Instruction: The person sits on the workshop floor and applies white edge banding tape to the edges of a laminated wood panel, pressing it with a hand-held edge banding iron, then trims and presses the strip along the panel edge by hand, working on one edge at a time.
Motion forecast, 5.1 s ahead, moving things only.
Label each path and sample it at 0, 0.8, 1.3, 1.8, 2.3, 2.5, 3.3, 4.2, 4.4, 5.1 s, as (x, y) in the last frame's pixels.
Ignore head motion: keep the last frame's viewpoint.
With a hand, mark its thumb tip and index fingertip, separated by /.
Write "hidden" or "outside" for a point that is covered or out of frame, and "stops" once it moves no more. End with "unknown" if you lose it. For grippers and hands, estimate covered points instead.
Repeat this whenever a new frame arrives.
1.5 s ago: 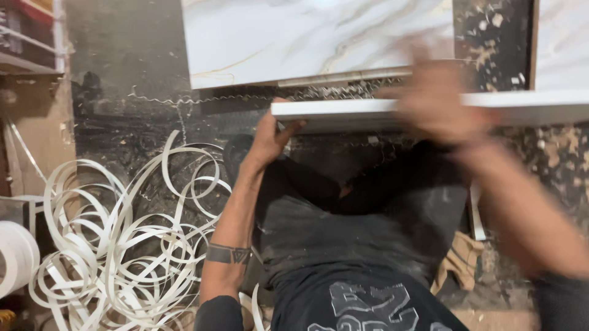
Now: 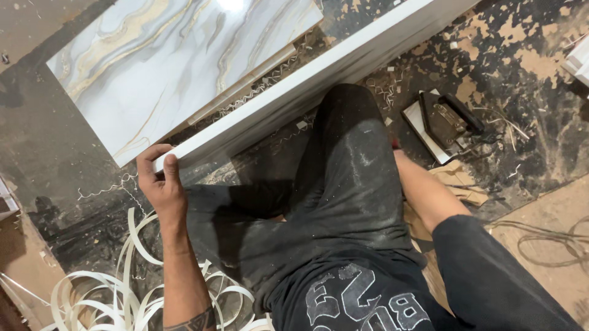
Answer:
long white-edged laminated panel: (322, 85) hidden hidden (331, 55) (301, 73) (261, 102) (192, 147) (225, 141) (229, 140) (229, 149)
dark flat metal scraper blade: hidden (354, 120) (354, 117) (385, 114) (370, 121) (366, 124) (239, 122) (157, 116) (157, 111) (316, 28)
right hand: (351, 141)/(355, 129) (340, 116)/(337, 100) (341, 129)/(337, 117) (395, 121)/(394, 125) (383, 138)/(390, 133) (385, 134)/(379, 130) (318, 106)/(321, 80) (412, 27)/(373, 28) (414, 28)/(377, 30) (424, 36)/(389, 9)

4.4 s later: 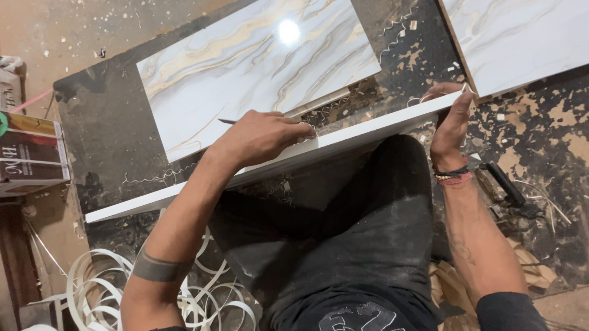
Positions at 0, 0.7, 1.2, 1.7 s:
long white-edged laminated panel: (281, 160) (279, 168) (270, 166) (258, 168)
dark flat metal scraper blade: (230, 122) (380, 80) hidden hidden
left hand: (300, 139)/(310, 134) (468, 95)/(473, 86) (308, 117)/(317, 103) (299, 125)/(298, 112)
right hand: (473, 97)/(435, 92) (482, 106)/(450, 76) (449, 98)/(491, 63) (372, 91)/(356, 64)

